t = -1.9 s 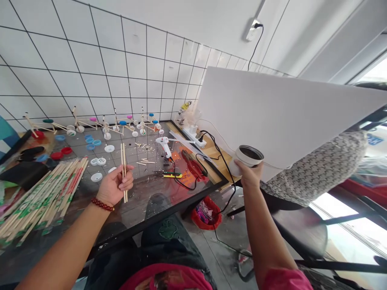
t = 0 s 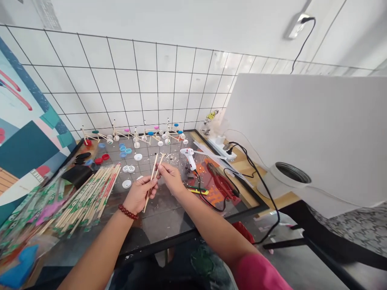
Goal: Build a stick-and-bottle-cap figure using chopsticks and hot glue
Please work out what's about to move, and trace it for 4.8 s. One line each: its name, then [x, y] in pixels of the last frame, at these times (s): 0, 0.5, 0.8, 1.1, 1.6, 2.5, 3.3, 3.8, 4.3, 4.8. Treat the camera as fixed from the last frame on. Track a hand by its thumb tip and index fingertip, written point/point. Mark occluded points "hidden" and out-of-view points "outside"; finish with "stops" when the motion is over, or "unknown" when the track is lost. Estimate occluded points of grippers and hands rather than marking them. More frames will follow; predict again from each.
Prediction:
wooden chopstick: [154, 182] [156, 186] [157, 188] [158, 186] [158, 187] [155, 188] [127, 174] [110, 161] [123, 166] [139, 172]
wooden chopstick: [151, 179] [155, 186] [156, 188] [156, 187] [157, 187] [154, 188] [124, 176] [107, 161] [121, 166] [138, 171]
left hand: [161, 180]/[157, 182] [163, 179]/[162, 185] [164, 181]/[164, 184] [165, 182]/[165, 182] [166, 187]/[164, 182] [162, 180]/[158, 181] [131, 163]/[133, 167] [111, 170]/[112, 170] [136, 175]/[128, 172] [144, 182]/[139, 179]
right hand: [156, 166]/[155, 168] [152, 170]/[156, 173] [152, 170]/[157, 173] [153, 168]/[157, 171] [153, 167]/[156, 172] [152, 169]/[154, 173] [163, 161]/[161, 165] [159, 171]/[155, 173] [160, 183]/[154, 183] [160, 181]/[152, 181]

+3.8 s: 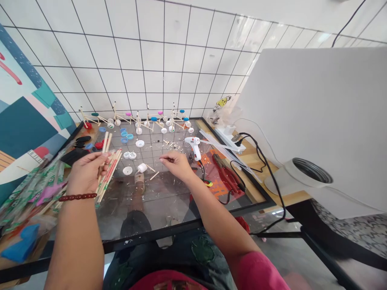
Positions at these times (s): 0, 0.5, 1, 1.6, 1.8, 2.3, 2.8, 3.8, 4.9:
wooden chopstick: [108, 147] [122, 152] [140, 159] [139, 159] [139, 160] [138, 158] [110, 148] [104, 174] [134, 155]
wooden chopstick: [105, 146] [121, 152] [138, 159] [137, 159] [137, 160] [136, 158] [109, 148] [102, 176] [131, 155]
left hand: [110, 156]/[110, 155] [136, 162]/[128, 158] [144, 170]/[140, 167] [142, 172]/[139, 167] [142, 171]/[139, 167] [141, 171]/[138, 164] [125, 152]/[122, 151] [116, 164]/[113, 164] [142, 163]/[136, 162]
right hand: [160, 159]/[157, 161] [162, 171]/[155, 171] [162, 170]/[153, 169] [160, 171]/[152, 172] [160, 173]/[152, 174] [161, 171]/[153, 171] [168, 165]/[161, 166] [163, 169]/[162, 171] [154, 172]/[155, 172]

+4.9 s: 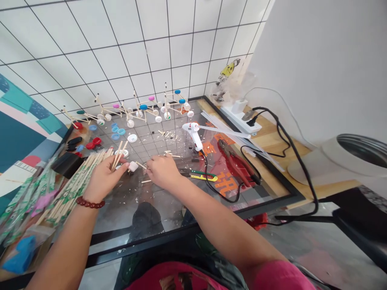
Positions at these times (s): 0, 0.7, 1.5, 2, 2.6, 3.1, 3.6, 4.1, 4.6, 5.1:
wooden chopstick: [121, 155] [135, 193] [119, 170] [134, 171] [132, 176] [135, 181] [152, 207] [154, 213] [110, 172] [100, 158]
wooden chopstick: [117, 155] [125, 202] [115, 222] [118, 233] [112, 239] [113, 240] [112, 284] [104, 284] [91, 225] [102, 201]
red-handled pliers: [235, 160] [235, 160] [235, 161] [229, 161] [189, 169] [164, 189] [181, 217] [186, 223] [213, 180] [225, 159]
left hand: [130, 163]/[125, 162] [148, 184]/[148, 183] [123, 168]/[123, 164] [137, 174]/[139, 173] [138, 175]/[138, 175] [142, 177]/[142, 180] [159, 202]/[159, 204] [161, 216]/[166, 212] [113, 167]/[119, 164] [102, 165]/[96, 151]
right hand: [147, 170]/[149, 169] [142, 168]/[148, 169] [232, 161]/[237, 159] [228, 162]/[233, 165] [189, 188]/[182, 180] [174, 216]/[160, 197] [198, 250]/[173, 224] [208, 260]/[181, 226] [214, 189]/[209, 180] [226, 165]/[224, 156]

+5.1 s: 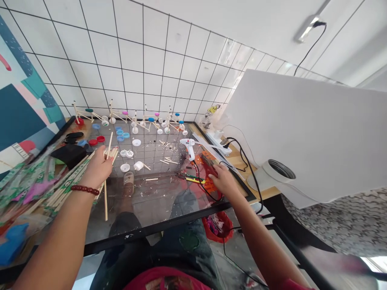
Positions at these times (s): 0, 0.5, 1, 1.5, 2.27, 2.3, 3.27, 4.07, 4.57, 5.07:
wooden chopstick: [106, 193] [100, 192] [95, 195] [125, 163] stops
short wooden stick piece: hidden hidden hidden [156, 168] [147, 166] [148, 166] [158, 188] [119, 163] [112, 165] [99, 161]
left hand: [111, 160]/[104, 147] [104, 163]/[99, 150] [109, 166]/[106, 153] [153, 168]/[151, 164] [156, 165]/[151, 166] [156, 165]/[151, 166] [164, 185]/[164, 182] [124, 162]/[122, 161] [116, 160]/[119, 160] [106, 164]/[103, 170]
right hand: [210, 174]/[208, 167] [210, 174]/[209, 165] [175, 162]/[175, 165] [161, 168]/[161, 171] [169, 167]/[169, 169] [176, 165]/[175, 166] unknown

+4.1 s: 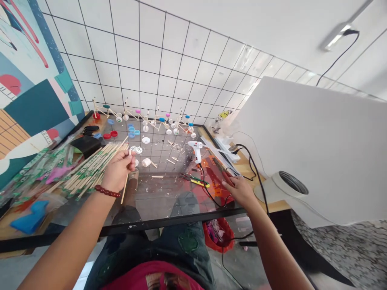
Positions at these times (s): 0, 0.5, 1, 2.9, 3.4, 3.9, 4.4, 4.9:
wooden chopstick: [125, 185] [125, 185] [125, 185] [157, 203] [158, 205] [163, 241] [166, 241] [200, 197]
short wooden stick piece: [131, 157] [124, 158] [113, 153] [150, 189] [153, 189] [171, 208] [173, 209] [211, 189]
red-handled pliers: [224, 174] [221, 176] [220, 178] [223, 182] stops
left hand: [135, 156]/[134, 155] [128, 153]/[130, 154] [118, 157]/[115, 162] [156, 182]/[154, 179] [160, 182]/[157, 179] [184, 207]/[178, 205] [187, 206]/[180, 207] [184, 217]/[181, 212]

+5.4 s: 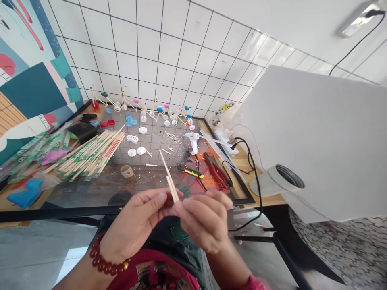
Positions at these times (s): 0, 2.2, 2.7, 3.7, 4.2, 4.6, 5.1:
wooden chopstick: [169, 177] [151, 143] [155, 148] [158, 153] [162, 158] [162, 161] [165, 163]
short wooden stick piece: [172, 190] [152, 165] [152, 167] [153, 172] [154, 175] [153, 177] [154, 180]
red-handled pliers: [216, 172] [240, 175] [192, 169] [180, 175] [177, 174] [176, 176] [177, 180]
left hand: [169, 193]/[173, 192] [156, 164]/[158, 164] [158, 166]/[158, 165] [160, 170]/[160, 171] [163, 174]/[161, 175] [163, 176]/[161, 178] [166, 181]/[162, 182]
right hand: [180, 213]/[170, 219] [247, 178]/[231, 181] [201, 197]/[195, 180] [196, 195]/[177, 181] [194, 194]/[174, 180] [196, 194]/[175, 182] [178, 194]/[179, 191]

